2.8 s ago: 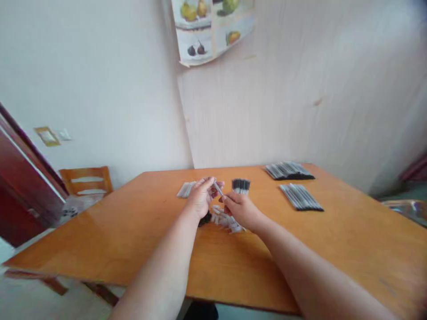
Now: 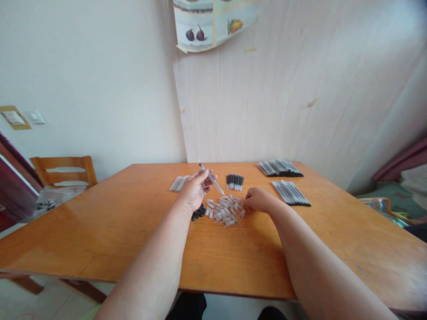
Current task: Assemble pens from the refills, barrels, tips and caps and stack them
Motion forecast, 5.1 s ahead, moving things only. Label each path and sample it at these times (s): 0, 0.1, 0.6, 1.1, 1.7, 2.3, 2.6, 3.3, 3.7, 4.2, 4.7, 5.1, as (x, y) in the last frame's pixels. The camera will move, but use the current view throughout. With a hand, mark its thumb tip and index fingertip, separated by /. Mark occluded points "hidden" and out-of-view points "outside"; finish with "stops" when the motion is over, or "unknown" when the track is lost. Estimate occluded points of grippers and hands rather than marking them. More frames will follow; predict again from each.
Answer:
clear pen with black end: (212, 180) (213, 179) (211, 180) (206, 176) (209, 177) (211, 177) (212, 176) (213, 176) (212, 175) (214, 172) (217, 181) (222, 183)
translucent pen cap: (244, 205) (243, 205) (242, 187) (230, 181) (228, 183) (228, 184) (228, 183) (229, 182) (228, 181) hidden hidden hidden
left hand: (209, 171)/(210, 173) (209, 171)/(210, 173) (208, 171)/(208, 173) (203, 170)/(201, 173) (204, 171)/(203, 173) (209, 171)/(206, 174) (213, 173)/(210, 176) (215, 173)/(213, 176) (216, 173)/(214, 175) (220, 179)/(220, 175) (215, 185)/(221, 181) (216, 184)/(221, 180)
right hand: (246, 206)/(247, 206) (247, 206)/(248, 206) (243, 191)/(242, 190) (235, 183)/(235, 183) (230, 185)/(230, 185) (230, 185)/(230, 185) (230, 184)/(230, 185) (230, 183)/(232, 184) (228, 182)/(230, 185) (238, 176)/(240, 182) (232, 183)/(232, 185) (231, 187)/(232, 190)

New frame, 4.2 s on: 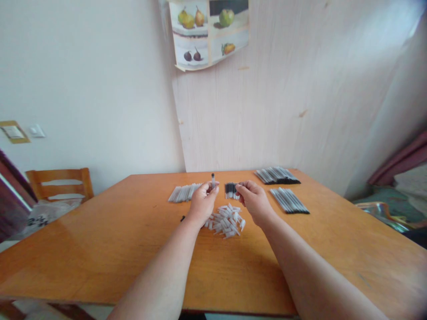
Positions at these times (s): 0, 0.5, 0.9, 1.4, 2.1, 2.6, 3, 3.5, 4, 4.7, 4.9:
clear pen with black end: (213, 182) (217, 191) (221, 193) (231, 183) (301, 192) (299, 197) hidden hidden hidden hidden hidden
left hand: (219, 189)/(219, 185) (215, 195)/(221, 190) (215, 194)/(221, 190) (208, 190)/(208, 180) (211, 190)/(210, 183) (212, 191)/(210, 184) (213, 190)/(211, 184) (213, 190)/(210, 184) (212, 190)/(210, 184) (191, 185)/(193, 182) (190, 184)/(190, 182)
right hand: (237, 186)/(239, 191) (231, 193)/(231, 195) (231, 197)/(231, 200) (245, 190)/(246, 193) (310, 198)/(308, 201) (308, 203)/(307, 206) (304, 208)/(304, 210) (309, 207)/(308, 215) (308, 204)/(306, 212) (273, 200)/(275, 206) (260, 200)/(260, 203)

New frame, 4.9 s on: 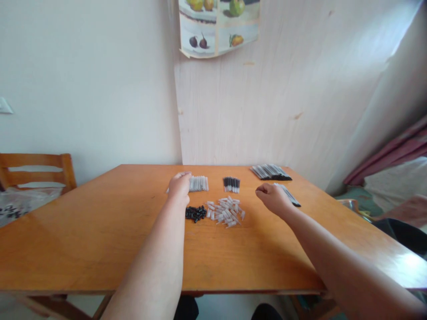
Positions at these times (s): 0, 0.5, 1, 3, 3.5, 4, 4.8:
clear pen barrel: hidden hidden (206, 185) (208, 174) (209, 173) (209, 174) (211, 177)
thin black ink refill: hidden hidden hidden hidden (241, 184) (243, 183) (240, 173)
left hand: (192, 176)/(191, 174) (188, 173)/(188, 174) (189, 173)/(188, 175) (206, 178)/(206, 179) (206, 178)/(206, 180) (206, 178)/(206, 179) (211, 180)/(211, 181)
right hand: (259, 193)/(258, 196) (228, 189)/(229, 193) (214, 192)/(210, 191) unknown

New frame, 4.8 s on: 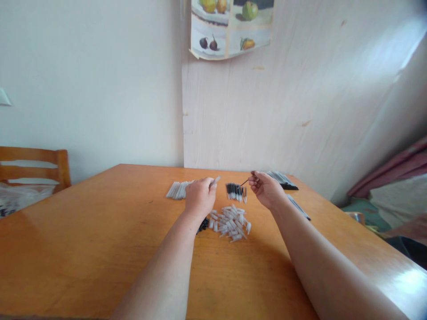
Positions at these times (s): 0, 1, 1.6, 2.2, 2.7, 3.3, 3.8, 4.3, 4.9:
clear pen barrel: (214, 182) (218, 188) (219, 190) (220, 190) (223, 185) (219, 181) (217, 178) (217, 177) (226, 187)
thin black ink refill: (246, 180) (238, 178) (231, 182) hidden hidden hidden hidden hidden hidden
small black pen tip: hidden hidden hidden hidden hidden hidden hidden (208, 222) (246, 184)
left hand: (215, 186)/(215, 187) (220, 192)/(222, 192) (224, 192)/(224, 194) (228, 191)/(230, 196) (228, 188)/(228, 194) (224, 186)/(224, 188) (219, 182)/(220, 184) (219, 182)/(220, 186) (234, 191)/(232, 195)
right hand: (255, 174)/(254, 174) (252, 170)/(251, 171) (243, 174)/(241, 175) (240, 177)/(240, 171) (239, 186)/(242, 187) (244, 209)/(242, 211) (212, 228)/(206, 224) (212, 226)/(210, 226) (250, 187)/(248, 189)

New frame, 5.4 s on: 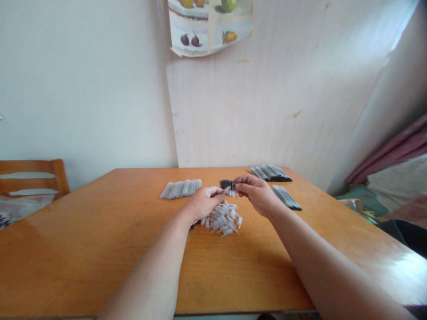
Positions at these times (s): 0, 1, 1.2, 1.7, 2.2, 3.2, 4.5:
right hand: (237, 186)/(237, 184) (235, 189)/(235, 186) (234, 190)/(235, 187) (233, 191)/(233, 187) (234, 188)/(233, 191) (235, 185)/(235, 190) (234, 183)/(235, 195)

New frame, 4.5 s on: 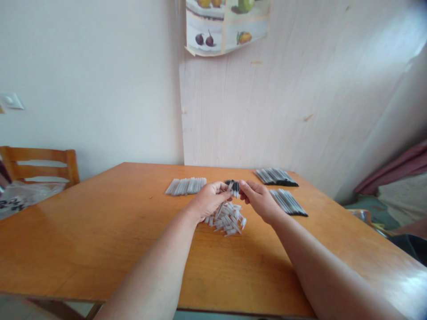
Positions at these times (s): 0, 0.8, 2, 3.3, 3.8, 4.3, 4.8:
clear pen barrel: (230, 188) (221, 190) (222, 189) (221, 187) (224, 184) (216, 182) (215, 183)
small black pen tip: hidden hidden hidden (215, 176) (217, 173) (202, 168) (203, 169)
left hand: (235, 193)/(233, 194) (217, 176)/(215, 180) (216, 178)/(213, 178) (215, 176)/(213, 176) (227, 184)/(228, 185) (216, 177)/(215, 178) (215, 177)/(214, 178)
right hand: (241, 184)/(240, 196) (225, 204)/(229, 207) (223, 201)/(229, 201) (228, 197)/(230, 206) (231, 193)/(232, 200) (247, 217)/(243, 216) (250, 227)/(247, 224)

